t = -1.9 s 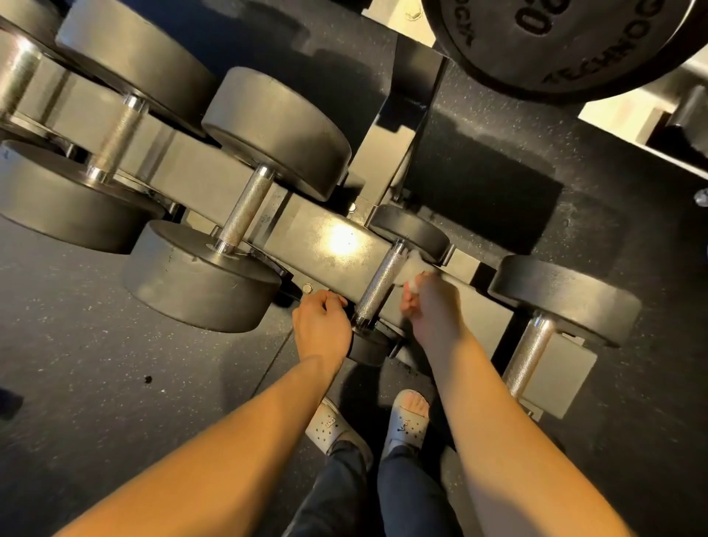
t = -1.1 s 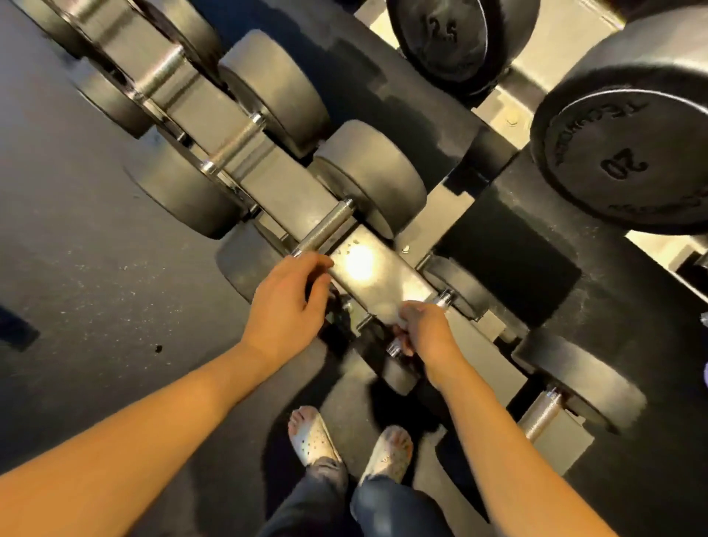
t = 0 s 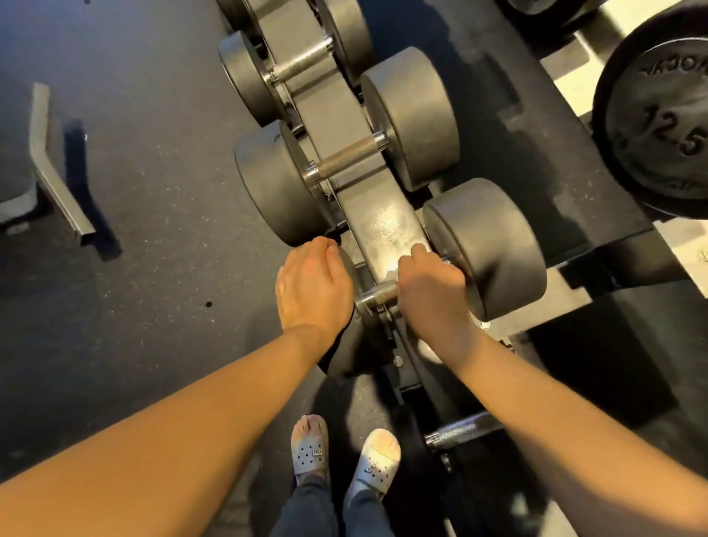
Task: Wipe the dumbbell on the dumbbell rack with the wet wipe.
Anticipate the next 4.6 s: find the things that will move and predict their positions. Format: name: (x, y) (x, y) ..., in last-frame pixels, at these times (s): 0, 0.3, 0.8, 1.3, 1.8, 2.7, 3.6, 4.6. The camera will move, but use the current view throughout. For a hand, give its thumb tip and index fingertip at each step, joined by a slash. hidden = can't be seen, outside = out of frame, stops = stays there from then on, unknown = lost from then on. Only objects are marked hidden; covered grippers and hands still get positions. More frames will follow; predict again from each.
white wet wipe: (396, 273) (377, 293) (387, 297) (387, 301) (391, 291) hidden (402, 288) (394, 306)
left hand: (324, 246)/(339, 255) (327, 247)/(337, 252) (333, 247)/(339, 252) (334, 251)/(339, 259) (335, 250)/(338, 258) (339, 248)/(339, 256) stops
right hand: (418, 281)/(411, 285) (395, 289)/(392, 290) (391, 299)/(398, 296) (384, 307)/(388, 298) (399, 289)/(402, 291) (385, 274)/(384, 270) (407, 295)/(412, 292) (397, 302)/(394, 302)

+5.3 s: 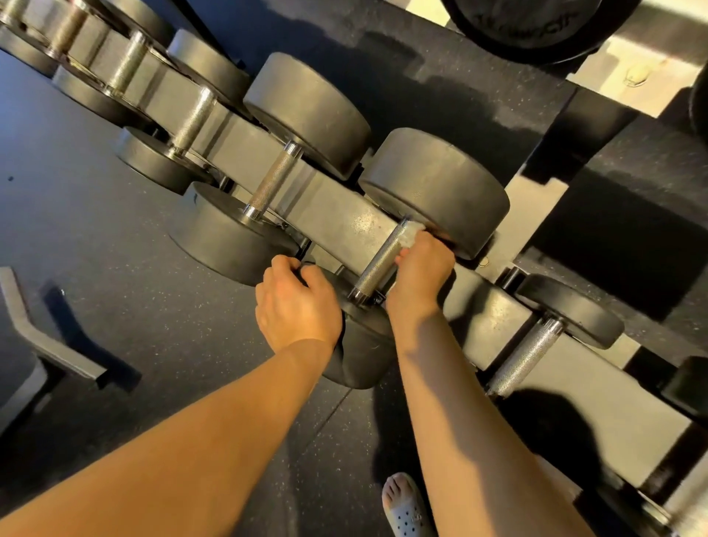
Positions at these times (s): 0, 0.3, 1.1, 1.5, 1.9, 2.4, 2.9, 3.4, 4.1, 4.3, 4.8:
white wet wipe: (409, 234) (374, 220) (413, 241) (420, 236) (416, 235) (412, 233) (407, 231) (405, 227) (376, 262) (403, 223) (376, 226)
left hand: (300, 266)/(305, 268) (302, 266)/(305, 267) (382, 238)/(381, 223) (403, 230)/(416, 239) (395, 231)/(411, 240) (393, 219)/(401, 237) (397, 234)/(402, 250) (403, 231)/(410, 243) (372, 263)/(356, 267) (386, 232)/(390, 239) (359, 236)/(375, 234)
right hand: (419, 238)/(409, 230) (376, 240)/(376, 216) (418, 262)/(403, 251) (453, 220)/(434, 232) (409, 132)/(408, 125) (409, 135)/(407, 124) (412, 138)/(411, 132) (413, 138)/(411, 132) (414, 141)/(415, 131) (414, 142)/(415, 131) (416, 141)/(416, 141)

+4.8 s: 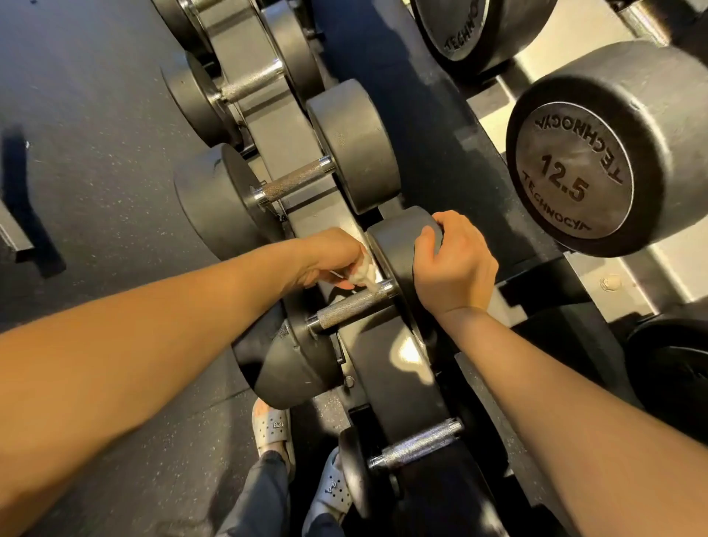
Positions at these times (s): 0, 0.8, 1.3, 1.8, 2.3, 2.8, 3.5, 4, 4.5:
white wet wipe: (363, 271) (347, 293) (372, 301) (367, 315) (371, 281) (378, 279) (370, 337) (345, 326) (381, 301)
left hand: (344, 271)/(358, 276) (344, 303)/(340, 299) (368, 302)/(364, 301) (372, 296)/(364, 297) (357, 287)/(371, 292) (357, 282)/(372, 289) (351, 321)/(368, 325) (294, 273)/(290, 290) (292, 277)/(294, 294)
right hand: (431, 229)/(432, 226) (430, 228)/(429, 234) (429, 226)/(432, 224) (428, 225)/(430, 226) (430, 227)/(428, 224) (436, 226)/(431, 235) (377, 330)/(370, 328) (337, 323)/(335, 331) (380, 303)/(365, 303)

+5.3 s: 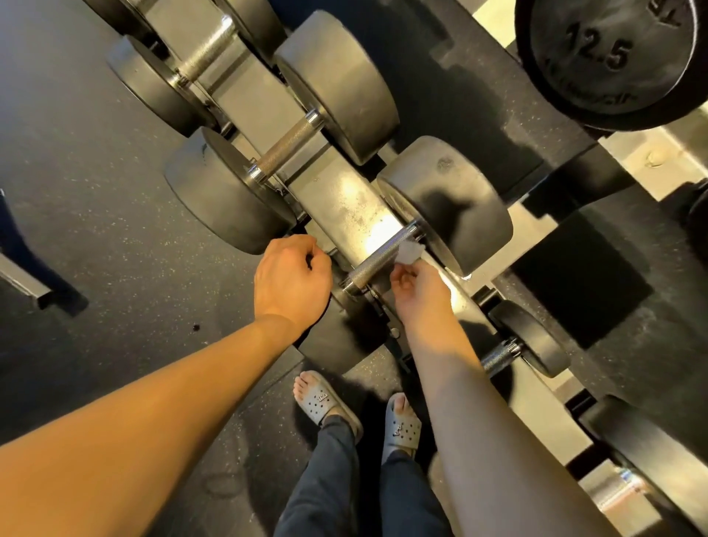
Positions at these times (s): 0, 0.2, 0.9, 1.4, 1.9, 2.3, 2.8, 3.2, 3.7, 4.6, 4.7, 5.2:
white wet wipe: (408, 252) (413, 238) (412, 235) (413, 254) (394, 249) (378, 233) (329, 206) (287, 182) (250, 167) (245, 162) (242, 160) (268, 182)
left hand: (312, 251)/(319, 262) (312, 251)/(318, 267) (316, 254)/(320, 271) (314, 254)/(315, 272) (315, 255)/(317, 273) (311, 254)/(319, 256) (299, 247)/(308, 245) (218, 167)/(226, 166) (163, 131)/(190, 151) (177, 133)/(190, 143) (181, 128)/(193, 145) (197, 119)/(205, 136)
right hand: (398, 266)/(403, 263) (415, 244)/(420, 241) (410, 247)/(401, 242) (408, 262)/(402, 268) (396, 249)/(391, 264) (377, 238)/(384, 227) (372, 255)/(380, 252) (292, 178)/(280, 186) (256, 162)/(254, 166) (251, 161)/(251, 154) (241, 159)/(244, 162) (269, 188)/(269, 201)

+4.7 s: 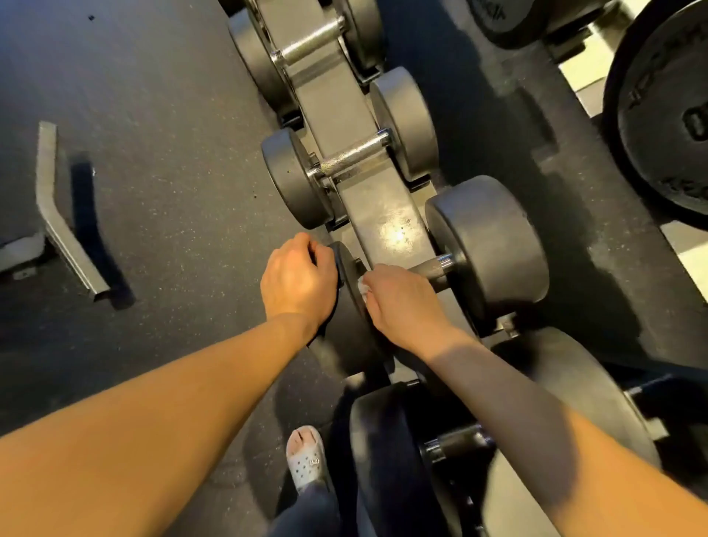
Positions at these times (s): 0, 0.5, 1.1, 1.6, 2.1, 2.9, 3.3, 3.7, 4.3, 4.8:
white wet wipe: (363, 287) (376, 305) (370, 293) (381, 299) (440, 276) (423, 279) (414, 281) (397, 299) (444, 282) (443, 272)
left hand: (316, 244)/(321, 262) (335, 241)/(335, 255) (348, 237)/(343, 249) (347, 234)/(346, 252) (348, 233)/(348, 251) (348, 236)/(346, 258) (349, 233)/(348, 258) (347, 233)/(347, 258) (347, 234)/(348, 250) (348, 234)/(349, 249)
right hand: (363, 288)/(362, 287) (375, 312)/(371, 325) (379, 292)/(378, 300) (394, 303)/(385, 296) (433, 285)/(431, 283) (394, 267)/(397, 249) (409, 278)/(409, 281) (398, 309)/(396, 293) (426, 287)/(438, 288) (431, 274)/(438, 276)

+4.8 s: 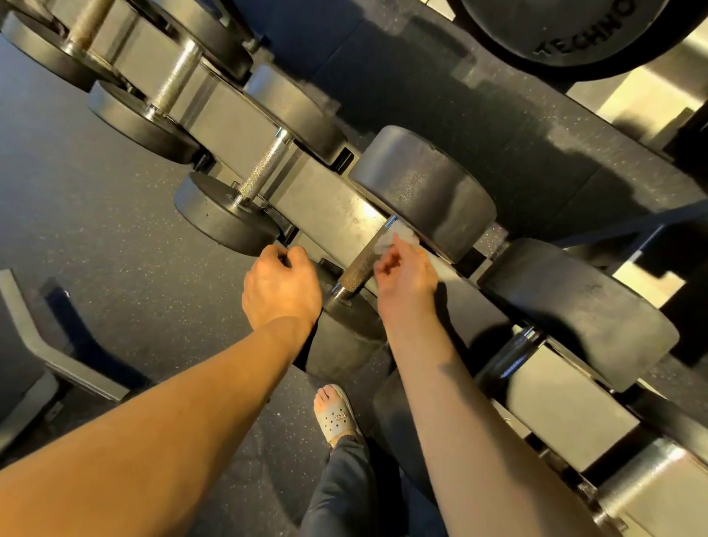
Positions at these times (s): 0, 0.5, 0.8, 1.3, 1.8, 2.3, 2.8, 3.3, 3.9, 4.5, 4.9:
white wet wipe: (396, 237) (366, 262) (380, 238) (362, 256) (384, 226) (385, 222) (375, 220) (379, 219) (364, 243) (379, 220) (379, 238)
left hand: (288, 246)/(297, 259) (289, 249)/(299, 261) (290, 248)/(298, 259) (307, 253)/(300, 256) (358, 249)/(378, 229) (380, 217)/(391, 233) (369, 222)/(380, 220) (374, 222)/(373, 222) (368, 241)/(369, 244) (372, 229)/(379, 234) (383, 235)/(367, 255)
right hand: (387, 243)/(392, 243) (362, 264)/(363, 263) (373, 241)/(378, 246) (358, 257)/(359, 268) (375, 237)/(366, 237) (451, 148)/(465, 141) (449, 147)/(433, 162) (448, 148)/(435, 163) (447, 144)/(435, 162) (447, 148)/(434, 162) (450, 150)/(434, 162)

